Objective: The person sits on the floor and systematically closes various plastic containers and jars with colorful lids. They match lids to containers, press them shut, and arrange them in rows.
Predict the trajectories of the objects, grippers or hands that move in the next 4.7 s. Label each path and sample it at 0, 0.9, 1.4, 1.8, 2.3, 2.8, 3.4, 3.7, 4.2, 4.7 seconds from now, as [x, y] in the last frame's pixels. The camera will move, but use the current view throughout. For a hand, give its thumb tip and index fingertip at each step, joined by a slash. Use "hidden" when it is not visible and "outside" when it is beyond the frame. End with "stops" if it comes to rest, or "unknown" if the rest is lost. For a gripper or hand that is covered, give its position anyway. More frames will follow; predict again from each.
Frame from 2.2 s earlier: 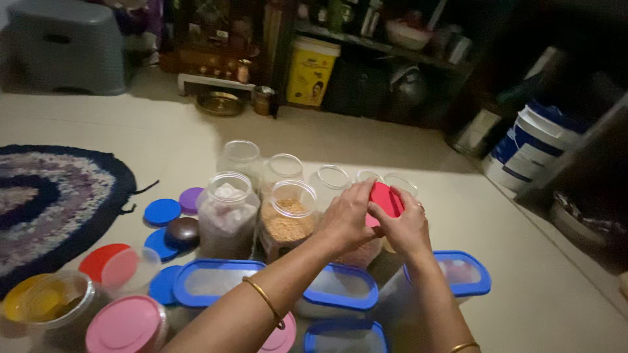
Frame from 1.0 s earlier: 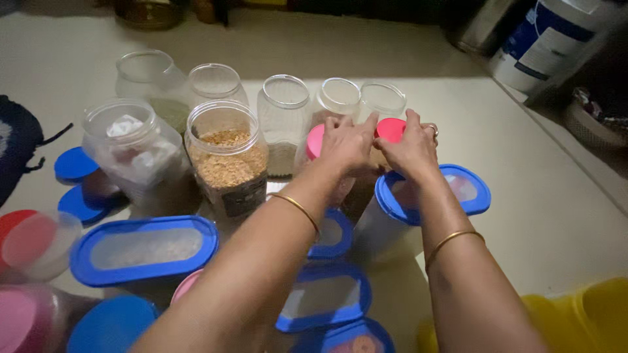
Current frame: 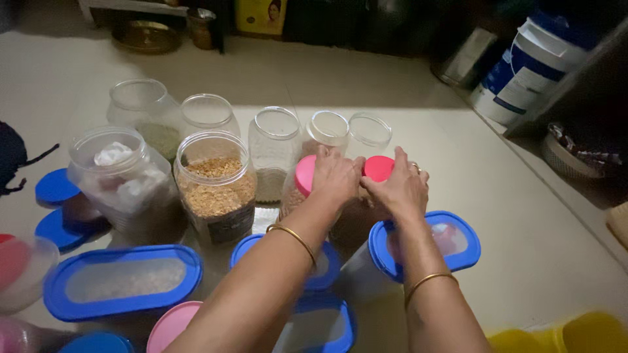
red jar lid: [379, 169] [377, 177] [378, 181] [375, 183] [374, 184] [375, 180] [374, 183] [375, 187] [390, 180] [390, 180]
left hand: [358, 179]/[357, 167] [362, 210]/[354, 174] [362, 213]/[352, 175] [365, 210]/[357, 148] [363, 216]/[357, 153] [361, 216]/[349, 176] [360, 219]/[350, 179] [360, 218]/[354, 178] [303, 200]/[310, 156] [32, 185]/[45, 159]
right hand: [358, 175]/[402, 148] [365, 195]/[382, 169] [361, 189]/[395, 168] [360, 190]/[395, 163] [359, 191]/[385, 162] [358, 199]/[382, 159] [356, 196]/[394, 175] [355, 193]/[399, 167] [327, 160]/[355, 135] [71, 181]/[75, 158]

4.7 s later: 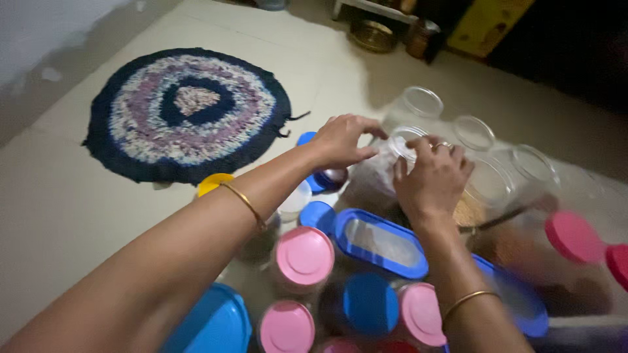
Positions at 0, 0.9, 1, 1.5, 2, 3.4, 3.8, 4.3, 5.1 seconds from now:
translucent white lid: [295, 199] [295, 199] [286, 187] [292, 158] [388, 121] outside outside outside outside
small clear plastic jar: [581, 189] [581, 189] [581, 189] [581, 189] [581, 189] [581, 189] [581, 189] [598, 200] [627, 219]
left hand: [375, 153]/[384, 137] [284, 184]/[274, 178] [286, 186]/[273, 181] [288, 152]/[284, 159] [375, 111]/[372, 121] [603, 226]/[622, 168] [593, 228]/[619, 181] [602, 234]/outside [627, 249]/outside
right hand: [401, 161]/[413, 146] [287, 203]/[305, 187] [285, 205]/[303, 191] [279, 181]/[309, 154] [366, 149]/[406, 101] [618, 219]/outside [601, 204]/outside [599, 195]/[618, 177] outside

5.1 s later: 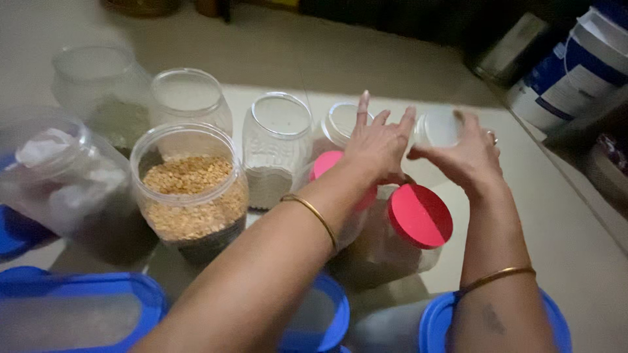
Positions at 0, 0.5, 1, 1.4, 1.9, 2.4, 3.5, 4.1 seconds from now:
translucent white lid: [439, 129] [448, 133] [454, 132] [457, 128] [454, 129] [457, 130] [456, 144] [456, 141]
small clear plastic jar: [422, 149] [432, 161] [439, 159] [447, 154] [445, 152] [447, 153] [445, 163] [444, 159]
left hand: [408, 192]/[406, 104] [426, 198]/[426, 107] [433, 191]/[428, 120] [441, 187]/[427, 122] [440, 182]/[420, 115] [439, 185]/[420, 119] [439, 199]/[425, 125] [437, 188]/[423, 125]
right hand: [409, 162]/[460, 115] [416, 150]/[473, 121] [433, 145]/[473, 117] [442, 128]/[491, 106] [443, 128]/[492, 107] [440, 128]/[485, 104] [434, 149]/[464, 116] [432, 135]/[487, 109]

